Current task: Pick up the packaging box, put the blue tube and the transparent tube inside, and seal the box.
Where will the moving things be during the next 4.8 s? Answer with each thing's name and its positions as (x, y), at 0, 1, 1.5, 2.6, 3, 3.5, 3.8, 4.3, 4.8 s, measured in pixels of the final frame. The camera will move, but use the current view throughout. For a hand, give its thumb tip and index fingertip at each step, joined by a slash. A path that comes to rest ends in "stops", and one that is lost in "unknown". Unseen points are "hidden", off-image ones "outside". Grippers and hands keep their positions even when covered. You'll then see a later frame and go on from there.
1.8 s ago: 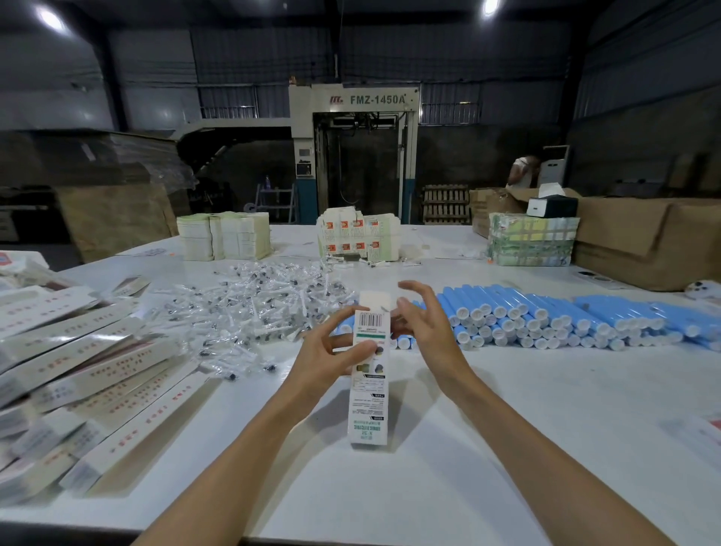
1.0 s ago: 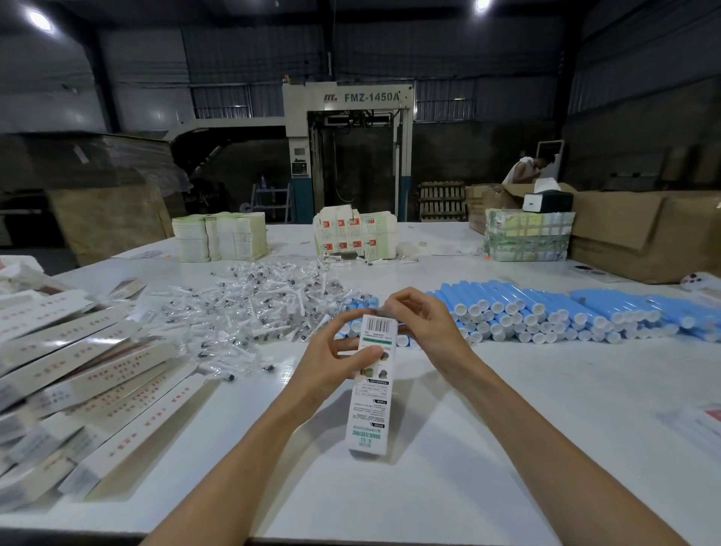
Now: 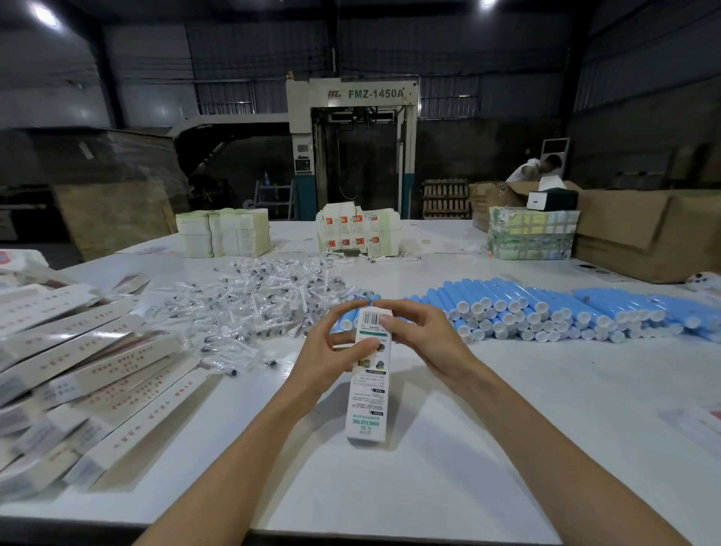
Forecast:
white printed packaging box: (370, 375) (374, 367) (434, 359) outside outside outside hidden hidden hidden
white printed packaging box: (140, 424) (140, 424) (140, 424) (140, 424) (140, 424) (140, 424) (140, 424) (195, 398) (249, 373)
left hand: (376, 338)/(365, 300) (375, 331)/(359, 300) (371, 336)/(364, 301) (379, 369)/(399, 369) (375, 368)/(398, 374) (376, 367)/(392, 364) (340, 364)/(347, 358) (189, 402)/(154, 374) (260, 336)/(258, 343)
right hand: (382, 317)/(372, 305) (386, 309)/(374, 304) (411, 314)/(402, 325) outside outside (532, 298)/(538, 320) (377, 341)/(389, 362) (373, 352)/(382, 372) (375, 352)/(381, 371)

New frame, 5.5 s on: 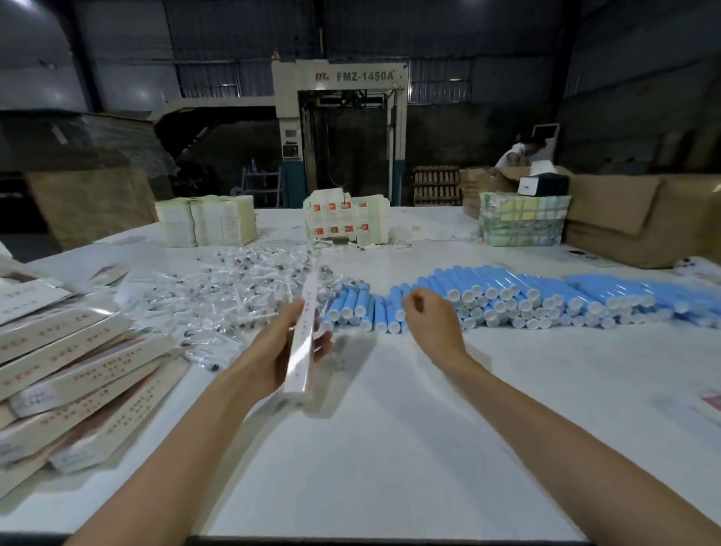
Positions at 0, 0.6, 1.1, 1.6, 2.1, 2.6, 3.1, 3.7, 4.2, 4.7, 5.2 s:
white printed packaging box: (302, 332) (281, 340) (282, 334) (290, 355) (283, 371) (279, 359) (233, 326) (295, 355) (309, 367) (300, 365) (307, 362)
blue tube with white cap: hidden hidden hidden (366, 219) (358, 263) hidden hidden hidden hidden hidden hidden
transparent wrapped tube: hidden hidden hidden hidden hidden hidden (297, 356) (375, 272) (347, 261) hidden hidden
left hand: (307, 304)/(321, 324) (304, 324)/(318, 323) (322, 321)/(327, 312) (338, 333)/(338, 312) (340, 333)/(342, 316) (324, 321)/(326, 312) (261, 297)/(263, 291) (324, 325)/(319, 307) (341, 335)/(336, 312) (339, 329)/(330, 310) (340, 326)/(315, 288)
right hand: (410, 298)/(410, 314) (448, 282)/(446, 279) (445, 289)/(442, 278) (370, 214)/(363, 216) (350, 261)/(363, 215) (326, 287)/(321, 271) (301, 358)/(307, 350) (379, 268)/(388, 267) (346, 247)/(355, 229) (321, 285)/(328, 299) (341, 314)/(345, 280)

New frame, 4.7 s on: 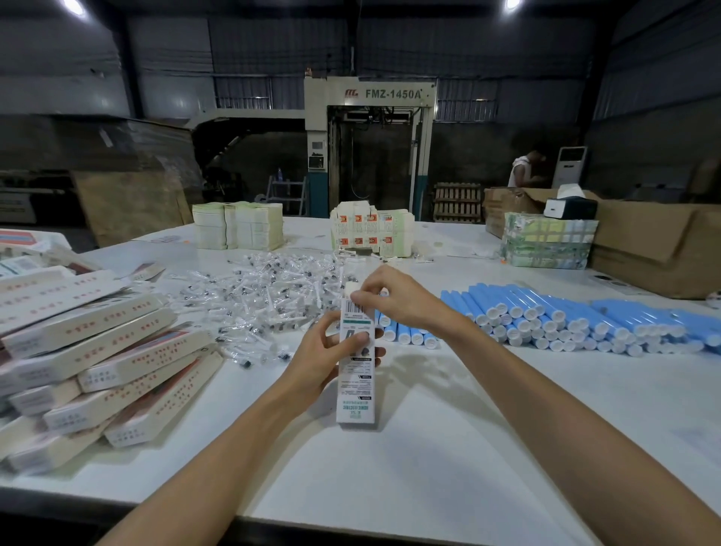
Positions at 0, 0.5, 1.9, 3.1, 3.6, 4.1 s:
white printed packaging box: (357, 358) (360, 356) (388, 377) (387, 385) (394, 393) (390, 390)
left hand: (370, 335)/(359, 317) (370, 333)/(348, 295) (401, 349)/(391, 309) (402, 359)/(395, 309) (412, 364)/(399, 313) (409, 360)/(393, 318)
right hand: (354, 292)/(359, 306) (372, 321)/(377, 289) (410, 308)/(401, 304) (401, 322)/(396, 321) (398, 327)/(399, 330) (401, 323)/(397, 329)

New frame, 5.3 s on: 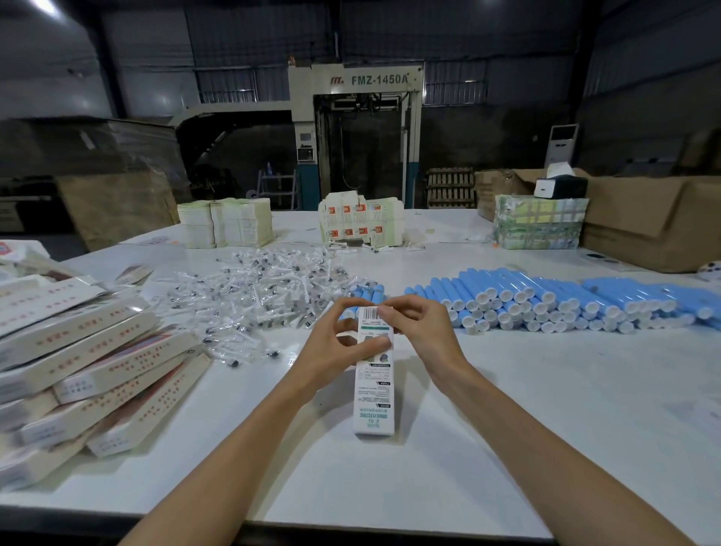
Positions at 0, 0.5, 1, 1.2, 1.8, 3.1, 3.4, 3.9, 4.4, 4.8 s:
white printed packaging box: (375, 370) (383, 351) (468, 348) (623, 329) outside hidden hidden hidden hidden hidden
white printed packaging box: (128, 364) (128, 364) (128, 364) (128, 364) (128, 364) (128, 364) (128, 364) (167, 399) (330, 327) (360, 342)
left hand: (389, 339)/(370, 304) (381, 327)/(351, 302) (397, 355)/(388, 317) (390, 362)/(394, 330) (381, 366)/(397, 353) (344, 339)/(338, 327) (200, 326)/(188, 314) (204, 340)/(175, 331) (323, 284)/(332, 300) (343, 306)/(369, 318)
right hand: (380, 309)/(381, 307) (386, 298)/(372, 307) (449, 305)/(444, 309) (584, 293)/(585, 288) outside (386, 332)/(395, 353) (384, 334)/(392, 355) (382, 337)/(389, 359) (384, 336)/(385, 358) (398, 324)/(400, 346)

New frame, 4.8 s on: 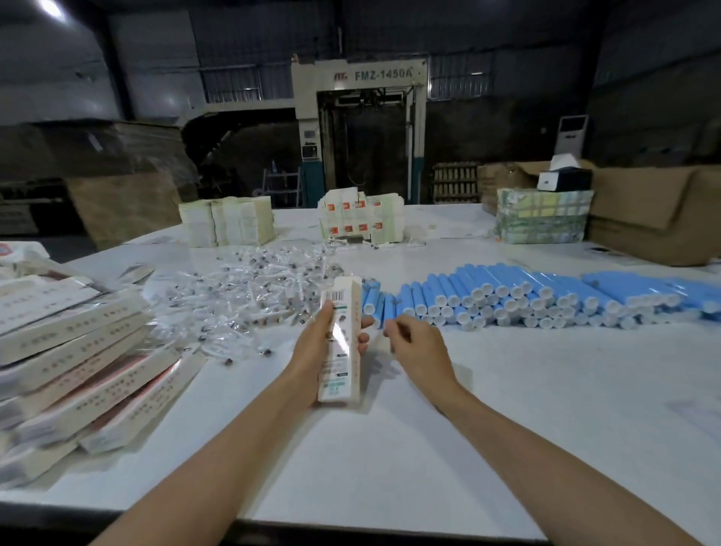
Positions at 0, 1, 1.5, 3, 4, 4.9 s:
white printed packaging box: (341, 340) (337, 342) (338, 348) stops
left hand: (333, 304)/(361, 315) (356, 316)/(364, 310) (361, 320)/(368, 313) (356, 338)/(358, 338) (360, 322)/(361, 313) (362, 323)/(363, 310)
right hand: (389, 321)/(391, 343) (467, 291)/(469, 263) (378, 230)/(369, 226) (272, 342)/(270, 338) (365, 258)/(384, 193) (352, 276)/(353, 278)

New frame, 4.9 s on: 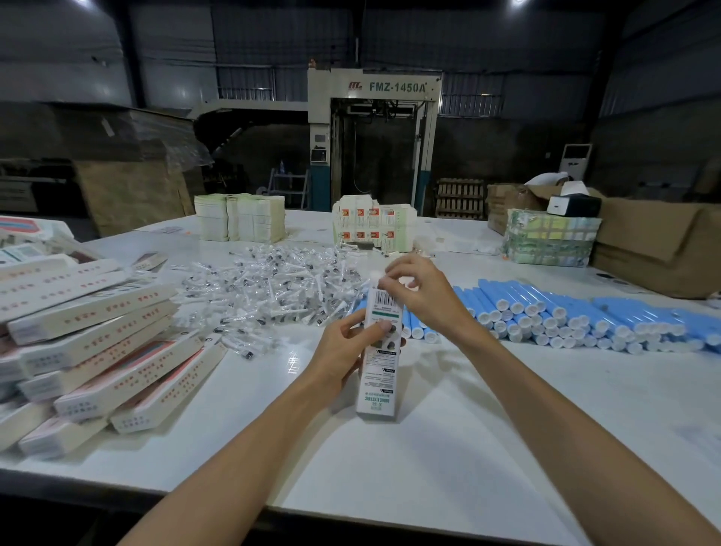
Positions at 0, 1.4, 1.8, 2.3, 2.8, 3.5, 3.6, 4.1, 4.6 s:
white printed packaging box: (381, 349) (392, 372) (391, 377) (392, 375) (390, 372) (389, 376) (390, 375) (394, 354) (404, 340)
left hand: (390, 326)/(389, 314) (401, 338)/(393, 302) (403, 337)/(395, 303) (400, 339)/(393, 304) (404, 337)/(391, 291) (402, 339)/(390, 307) (402, 338)/(388, 307) (389, 325)/(370, 300) (390, 337)/(370, 296)
right hand: (382, 281)/(382, 282) (417, 303)/(411, 298) (417, 304)/(413, 304) (408, 298)/(407, 303) (412, 305)/(407, 306) (407, 315)/(399, 310) (406, 315)/(397, 312) (397, 315)/(388, 304) (402, 318)/(395, 306)

